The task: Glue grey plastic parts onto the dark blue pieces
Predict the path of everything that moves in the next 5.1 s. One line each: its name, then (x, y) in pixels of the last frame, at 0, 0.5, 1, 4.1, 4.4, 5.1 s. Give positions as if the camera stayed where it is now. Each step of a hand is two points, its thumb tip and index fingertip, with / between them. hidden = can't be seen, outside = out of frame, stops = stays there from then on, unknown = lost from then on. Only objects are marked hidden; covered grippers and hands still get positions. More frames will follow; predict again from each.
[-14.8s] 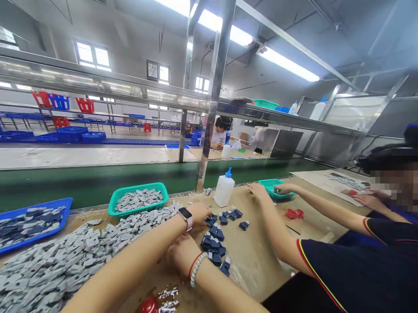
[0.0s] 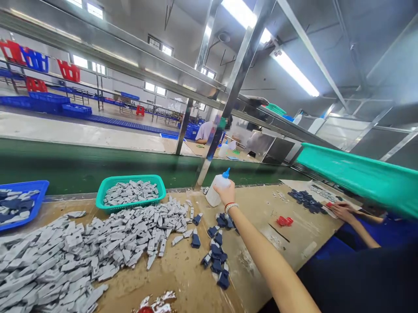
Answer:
small grey plastic part: hidden hidden hidden (207, 239) (207, 300) outside
dark blue plastic piece: (196, 240) (196, 240) (196, 240) (196, 240) (196, 240) (192, 231)
right hand: (221, 179)/(224, 177) (213, 220)/(207, 219) (190, 236)/(186, 234) (207, 239)/(202, 242) (211, 310)/(201, 295) outside

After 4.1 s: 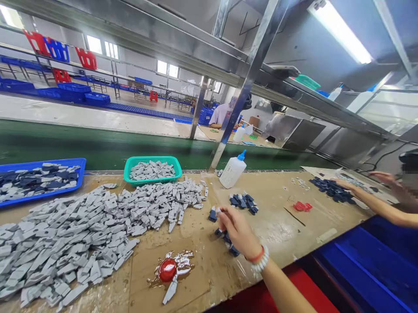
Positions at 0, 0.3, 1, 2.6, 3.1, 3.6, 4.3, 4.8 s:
small grey plastic part: (219, 211) (218, 257) (186, 271) hidden hidden hidden hidden hidden
small grey plastic part: hidden hidden hidden hidden (220, 203) (252, 257) (214, 261) (188, 270)
dark blue plastic piece: (213, 215) (213, 215) (207, 203) hidden hidden hidden hidden hidden
dark blue plastic piece: hidden hidden hidden hidden hidden (220, 228) (164, 234) (166, 262)
right hand: (219, 212)/(214, 214) (222, 265)/(213, 254) (190, 278)/(188, 280) (184, 219)/(179, 223) (218, 206)/(214, 201) (261, 256)/(246, 253) (218, 260)/(210, 254) (192, 272)/(188, 268)

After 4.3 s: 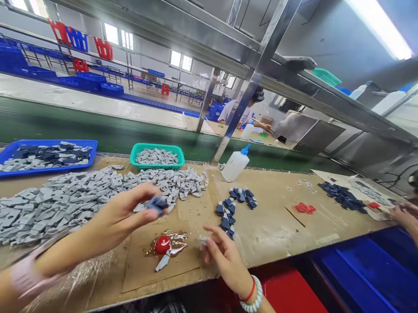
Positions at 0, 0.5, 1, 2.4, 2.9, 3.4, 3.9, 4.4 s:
small grey plastic part: (204, 241) (180, 246) (188, 238) hidden hidden hidden hidden hidden
small grey plastic part: hidden hidden hidden hidden (204, 197) (215, 234) (214, 236) (166, 240)
dark blue plastic piece: (157, 205) (158, 231) (159, 254) hidden hidden hidden hidden hidden
right hand: (208, 240)/(201, 235) (183, 248)/(180, 245) (190, 238)/(185, 237) (194, 198)/(196, 194) (203, 202)/(203, 201) (219, 242)/(212, 236) (216, 243)/(211, 237) (172, 247)/(166, 243)

